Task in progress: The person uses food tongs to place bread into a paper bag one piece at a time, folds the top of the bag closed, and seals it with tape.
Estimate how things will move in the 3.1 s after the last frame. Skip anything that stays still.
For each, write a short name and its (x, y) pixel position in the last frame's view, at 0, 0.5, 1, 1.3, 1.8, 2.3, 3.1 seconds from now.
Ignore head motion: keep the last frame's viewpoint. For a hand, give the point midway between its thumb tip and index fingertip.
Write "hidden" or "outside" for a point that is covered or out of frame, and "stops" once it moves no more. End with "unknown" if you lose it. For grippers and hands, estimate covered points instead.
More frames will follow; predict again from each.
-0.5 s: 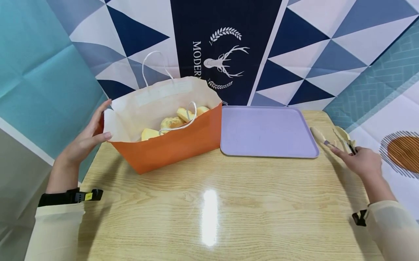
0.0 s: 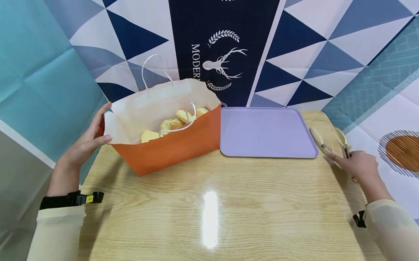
orange paper bag: (167, 130) (166, 130) (166, 131) (166, 131) (166, 131) (167, 130) (165, 114)
left hand: (116, 119) (116, 117) (113, 118) (120, 130) (144, 147) (149, 146) (148, 124)
right hand: (346, 161) (344, 163) (347, 162) (342, 137) (257, 123) (218, 129) (211, 119)

